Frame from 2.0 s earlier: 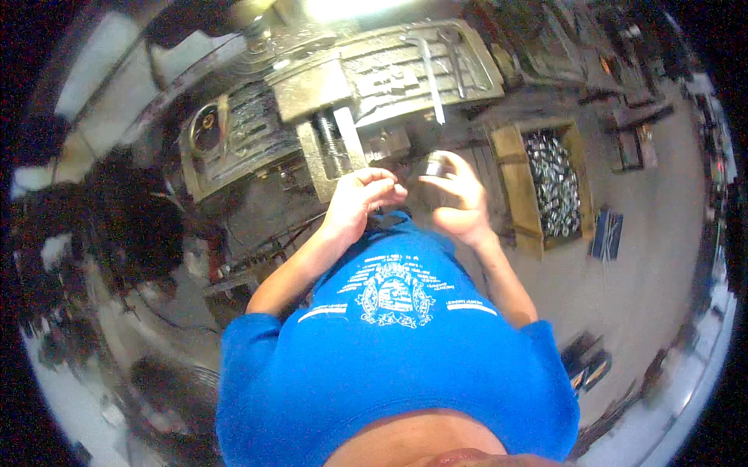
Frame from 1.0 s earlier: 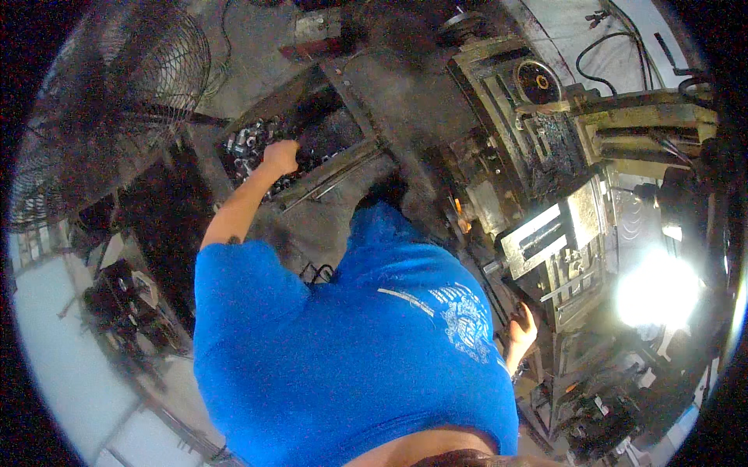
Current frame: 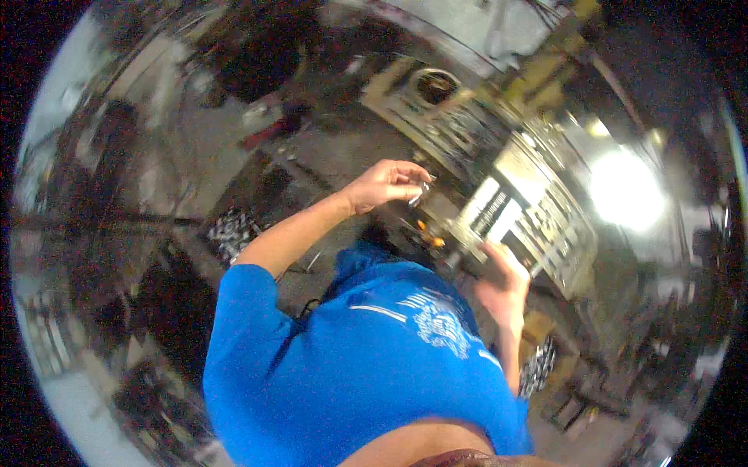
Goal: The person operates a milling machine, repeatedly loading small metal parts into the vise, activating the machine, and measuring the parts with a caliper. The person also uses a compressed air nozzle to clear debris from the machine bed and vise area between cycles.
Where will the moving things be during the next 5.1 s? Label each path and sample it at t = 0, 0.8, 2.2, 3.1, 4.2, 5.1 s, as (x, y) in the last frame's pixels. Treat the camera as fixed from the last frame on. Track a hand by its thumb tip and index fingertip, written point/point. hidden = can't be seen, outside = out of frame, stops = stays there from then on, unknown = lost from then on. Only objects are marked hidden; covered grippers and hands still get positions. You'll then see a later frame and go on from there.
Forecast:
small cylindrical metal fitting: (418, 194) (492, 230) (526, 139) stops
small wooden-handled brush: (449, 103) (449, 103) (449, 103) hidden (446, 99) (508, 131)
left hand: (419, 193)/(429, 183) (480, 229)/(490, 222) (513, 132)/(514, 128) (512, 128)/(508, 130) (426, 120)/(432, 102) (488, 127)/(489, 123)
right hand: (484, 279)/(485, 243) (485, 272)/(489, 241) (491, 331)/(504, 313) (488, 343)/(500, 326) (487, 335)/(499, 318) (483, 344)/(495, 328)

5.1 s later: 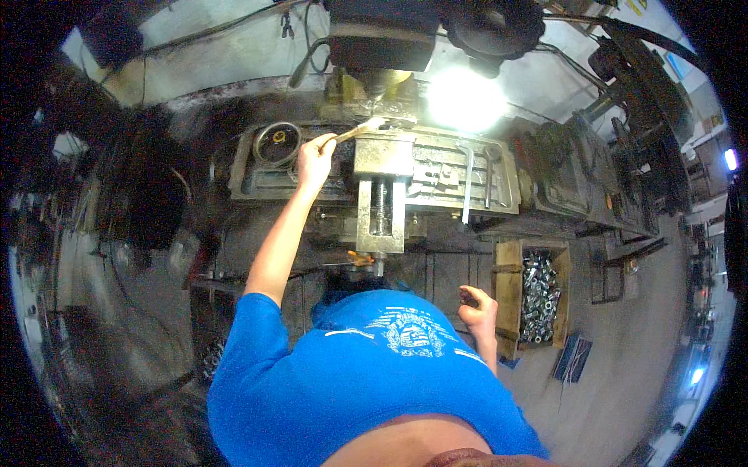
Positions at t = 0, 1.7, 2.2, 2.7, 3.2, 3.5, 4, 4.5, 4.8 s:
small wooden-handled brush: (354, 131) (357, 129) (363, 128) (363, 128) (300, 145) stops
long black-handled feed lever: (671, 47) hidden (557, 180) (549, 183) (541, 180) (539, 175) (532, 174) (528, 172) (526, 171)
left hand: (334, 142)/(334, 137) (347, 142)/(357, 126) (348, 141)/(357, 126) (348, 141)/(358, 125) (293, 216)/(301, 203) (300, 290)/(303, 286) (310, 318)/(314, 311) (306, 315)/(310, 310) (306, 313)/(309, 309)
right hand: (464, 307)/(465, 286) (638, 329)/(661, 281) (554, 305)/(555, 272) (538, 301)/(542, 265) (530, 289)/(532, 260) (521, 289)/(530, 255) (517, 283)/(524, 249) (513, 278)/(519, 246) (508, 274)/(516, 244)

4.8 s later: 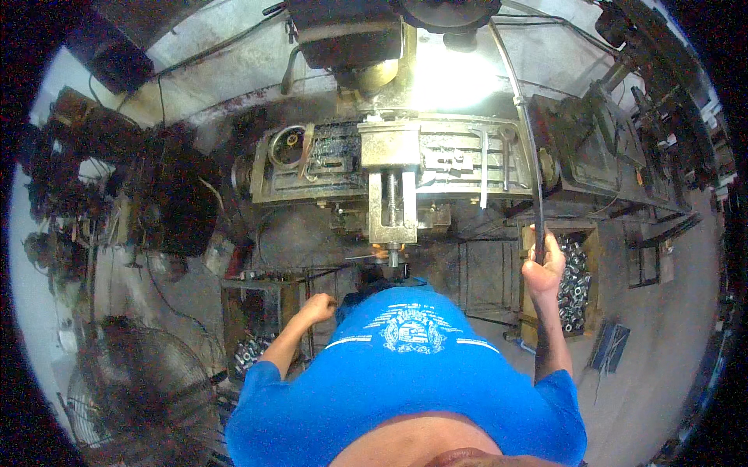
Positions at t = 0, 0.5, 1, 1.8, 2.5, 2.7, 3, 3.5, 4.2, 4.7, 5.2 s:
small cylindrical metal fitting: (374, 119) (374, 119) (374, 119) (371, 118) (337, 150) (384, 185) (428, 217) (442, 235) (408, 227) (417, 222) (425, 228)
steel vernier caliper: (484, 166) (484, 166) (484, 166) (484, 166) (484, 166) (484, 166) (484, 166) (484, 166) (484, 166) (496, 151) (475, 249)
long black-handled feed lever: (531, 147) (516, 143) (512, 139) hidden hidden hidden hidden hidden hidden hidden hidden
left hand: (332, 308)/(335, 304) (329, 306)/(331, 301) (331, 235)/(333, 234) (366, 115)/(366, 120) (334, 154)/(335, 154) (374, 191)/(380, 187) (413, 228)/(414, 224) (430, 241)/(440, 228) (407, 237)/(408, 221) (416, 232)/(420, 228) (424, 245)/(433, 232)
right hand: (525, 259)/(533, 227) (514, 242)/(517, 216) (505, 219)/(507, 205) (576, 334)/(567, 294) (518, 294)/(517, 273) (439, 271)/(429, 235) (425, 277)/(419, 238) (451, 281)/(438, 256) (486, 192)/(477, 191) (496, 176)/(491, 178) (486, 284)/(476, 267)

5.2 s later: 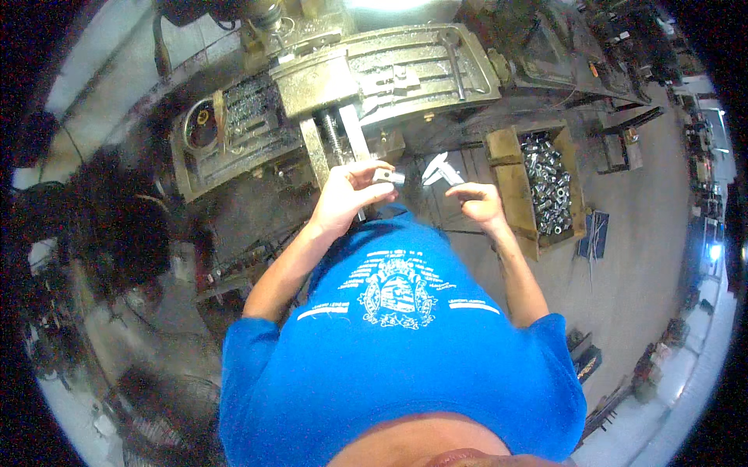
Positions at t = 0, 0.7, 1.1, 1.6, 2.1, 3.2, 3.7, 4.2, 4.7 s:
small cylindrical metal fitting: (389, 176) (391, 205) (392, 197) (398, 201) (396, 203) (402, 203) (406, 204) (402, 200) (400, 199)
steel vernier caliper: (445, 174) (414, 163) (438, 132) (428, 151) (425, 156) (443, 164) (432, 167) (429, 162) (425, 162)
left hand: (389, 188)/(394, 170) (390, 216)/(395, 196) (390, 207)/(395, 190) (396, 212)/(401, 195) (393, 212)/(401, 195) (400, 217)/(406, 191) (402, 213)/(412, 197) (398, 205)/(406, 191) (396, 203)/(405, 193)
right hand: (466, 208)/(451, 192) (461, 216)/(432, 185) (465, 192)/(453, 162) (459, 205)/(442, 173) (463, 210)/(442, 177) (472, 217)/(454, 185) (467, 221)/(445, 187) (468, 215)/(466, 190) (466, 205)/(458, 185)

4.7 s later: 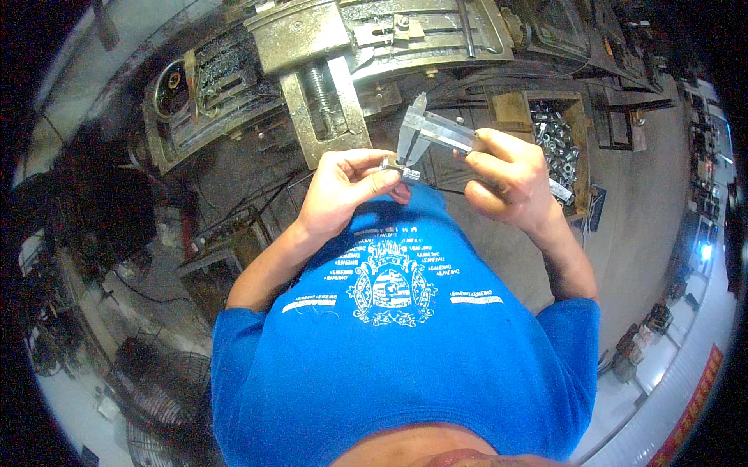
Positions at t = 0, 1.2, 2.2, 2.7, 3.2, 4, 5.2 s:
small cylindrical metal fitting: (401, 169) (397, 168) (366, 162) (359, 172) stops
steel vernier caliper: (442, 132) (438, 130) (441, 60) (441, 43) (449, 38) (450, 43) (431, 18)
left hand: (397, 175)/(406, 161) (389, 171)/(402, 165) (361, 166)/(373, 161) (354, 175)/(366, 167) (362, 174)/(375, 169) stops
right hand: (479, 182)/(472, 157) (468, 183)/(469, 162) (446, 113)/(440, 107) (441, 105)/(435, 96) (449, 111)/(445, 100) (450, 114)/(446, 104) (431, 43)/(434, 33)

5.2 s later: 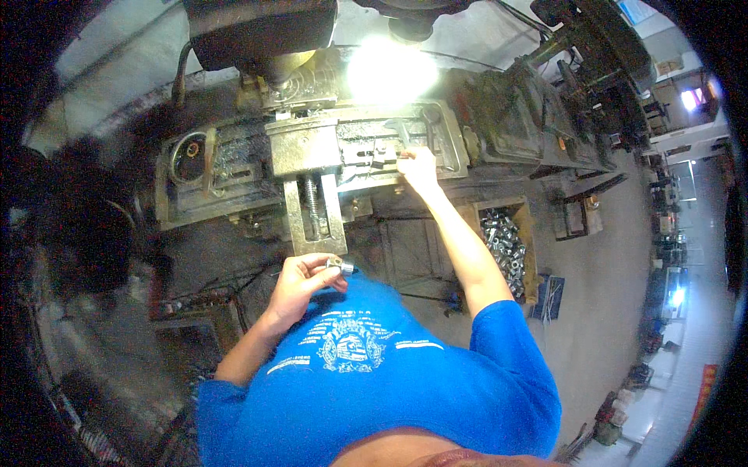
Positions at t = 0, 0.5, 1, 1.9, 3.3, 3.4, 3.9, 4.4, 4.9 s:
steel vernier caliper: (404, 140) (409, 162) stops
left hand: (337, 269)/(344, 264) (339, 262)/(344, 258) (380, 250)/(378, 261) (327, 259)/(330, 253) (267, 295)/(270, 272) (239, 313)/(236, 296) (204, 377)/(201, 377) (201, 370)/(201, 369) (214, 366)/(212, 363)
right hand: (401, 162)/(405, 153) (376, 289)/(362, 275) (407, 282)/(397, 264) (454, 238)/(462, 220) (406, 274)/(396, 241) (412, 258)/(396, 235) (407, 254)/(388, 234) (403, 263)/(387, 244) (416, 280)/(403, 259)

